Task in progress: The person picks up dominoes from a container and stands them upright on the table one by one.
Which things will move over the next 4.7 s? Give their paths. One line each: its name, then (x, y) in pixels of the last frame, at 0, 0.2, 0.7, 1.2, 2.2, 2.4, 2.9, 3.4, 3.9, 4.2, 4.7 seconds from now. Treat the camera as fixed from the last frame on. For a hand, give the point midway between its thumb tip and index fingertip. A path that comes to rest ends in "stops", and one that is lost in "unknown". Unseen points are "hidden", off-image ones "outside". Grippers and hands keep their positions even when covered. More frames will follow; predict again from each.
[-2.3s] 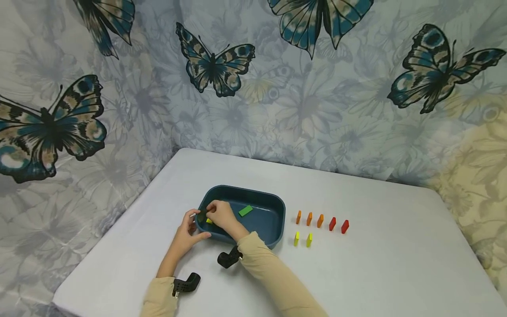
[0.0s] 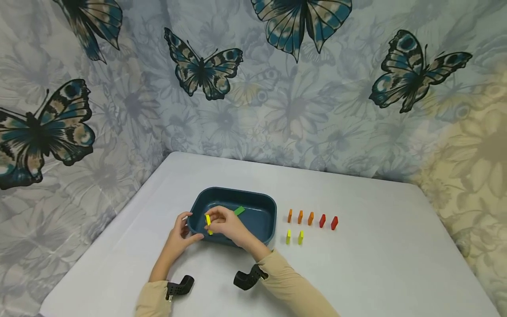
yellow domino: (208, 224) (222, 221) (265, 231) (305, 226) (312, 237) stops
right hand: (214, 220) (226, 220) (270, 228) (312, 224) (318, 236) (318, 237) (317, 237) (279, 219) (238, 202) (221, 202) (226, 212)

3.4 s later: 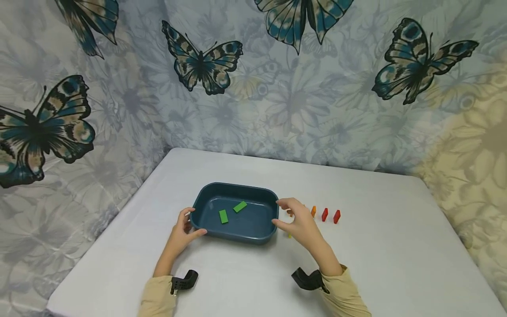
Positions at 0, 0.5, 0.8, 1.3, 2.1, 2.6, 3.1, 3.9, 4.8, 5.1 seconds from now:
green domino: (223, 217) (223, 217) (223, 217) (225, 219) (222, 210) (221, 208) (261, 198) (317, 208) (328, 233) (328, 233)
right hand: (282, 214) (240, 198) (223, 198) (228, 207) (227, 210) (227, 208) (267, 193) (324, 208) (336, 234) (336, 235)

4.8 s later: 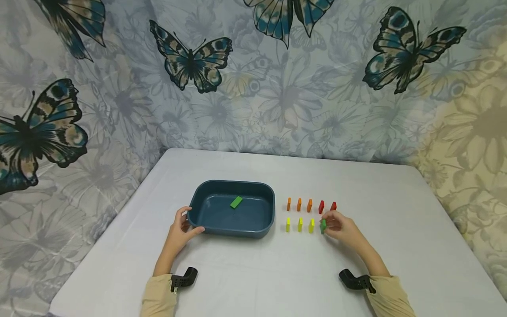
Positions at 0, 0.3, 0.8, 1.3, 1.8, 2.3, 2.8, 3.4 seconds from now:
green domino: (236, 202) (236, 202) (236, 202) (236, 202) (236, 202) (234, 202) (232, 213) (284, 214)
right hand: (331, 227) (332, 227) (327, 215) (288, 189) (245, 187) (242, 202) (241, 212) (283, 214)

